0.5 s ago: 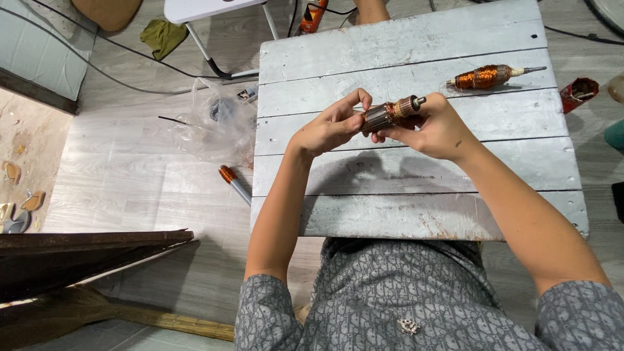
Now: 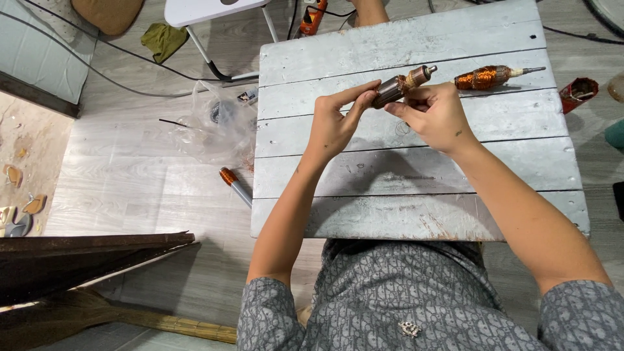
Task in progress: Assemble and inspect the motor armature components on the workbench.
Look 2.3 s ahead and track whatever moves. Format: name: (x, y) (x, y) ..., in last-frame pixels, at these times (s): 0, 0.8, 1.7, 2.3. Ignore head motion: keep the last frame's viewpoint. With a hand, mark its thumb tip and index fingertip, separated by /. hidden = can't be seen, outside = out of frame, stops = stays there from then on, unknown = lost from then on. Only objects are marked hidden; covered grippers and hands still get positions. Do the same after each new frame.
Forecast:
motor armature with dark steel core and copper commutator: (396, 89) (380, 79) (386, 90) (376, 78)
left hand: (373, 95)/(380, 83) (375, 96)/(385, 89) (384, 104)/(392, 115) (375, 89)/(378, 106)
right hand: (381, 102)/(406, 122) (394, 93)/(392, 104) (394, 101)/(405, 120) (400, 94)/(386, 94)

